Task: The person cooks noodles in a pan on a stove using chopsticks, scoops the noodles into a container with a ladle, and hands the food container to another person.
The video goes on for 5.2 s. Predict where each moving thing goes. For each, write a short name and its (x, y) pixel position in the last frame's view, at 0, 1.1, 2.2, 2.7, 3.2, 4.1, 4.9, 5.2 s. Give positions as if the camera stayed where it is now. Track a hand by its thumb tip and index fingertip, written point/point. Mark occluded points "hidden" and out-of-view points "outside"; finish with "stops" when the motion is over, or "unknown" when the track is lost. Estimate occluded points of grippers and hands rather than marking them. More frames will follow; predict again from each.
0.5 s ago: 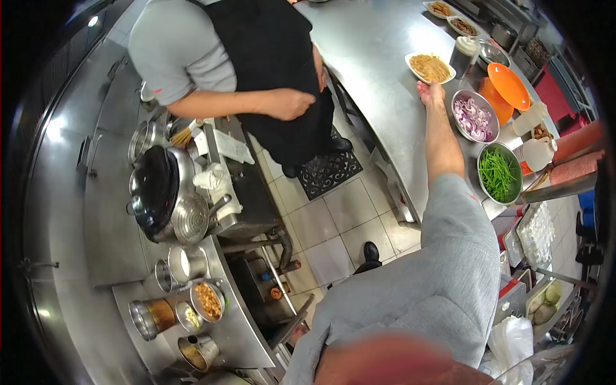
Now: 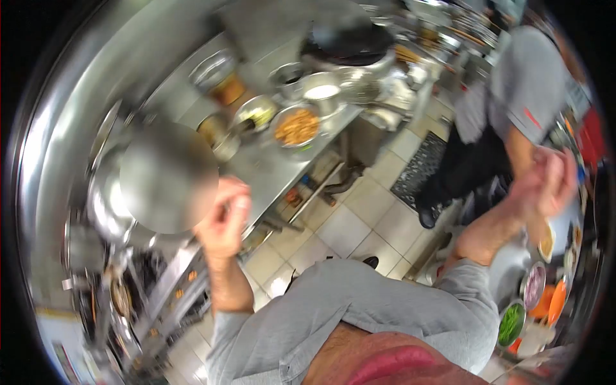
large domed steel steamer lid: (144, 183) (144, 183) (101, 184) (131, 176) (140, 186) stops
left hand: (240, 194)/(242, 190) (79, 364)/(65, 357) (55, 201)/(55, 198) (84, 176)/(85, 173) (84, 296)/(74, 287) (146, 377)/(148, 376) outside outside

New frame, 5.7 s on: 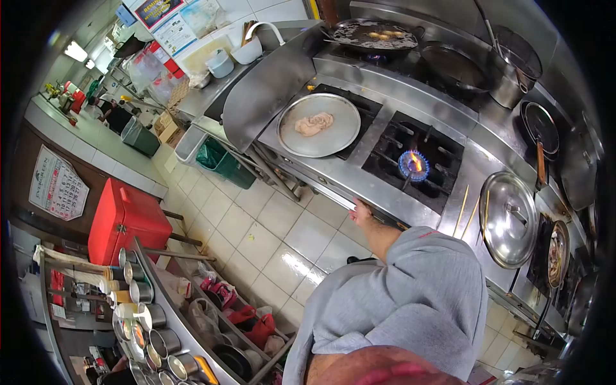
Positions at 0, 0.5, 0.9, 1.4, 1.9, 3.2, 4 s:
left hand: (304, 317)/(303, 316) (264, 290)/(263, 289) (265, 297)/(264, 295) (261, 282)/(261, 282) (263, 351)/(264, 352) outside outside
right hand: (353, 197)/(355, 201) (360, 197)/(358, 200) (358, 191)/(356, 196) (294, 216)/(295, 217) (266, 211)/(267, 211) (221, 383)/outside (209, 362)/(204, 360)

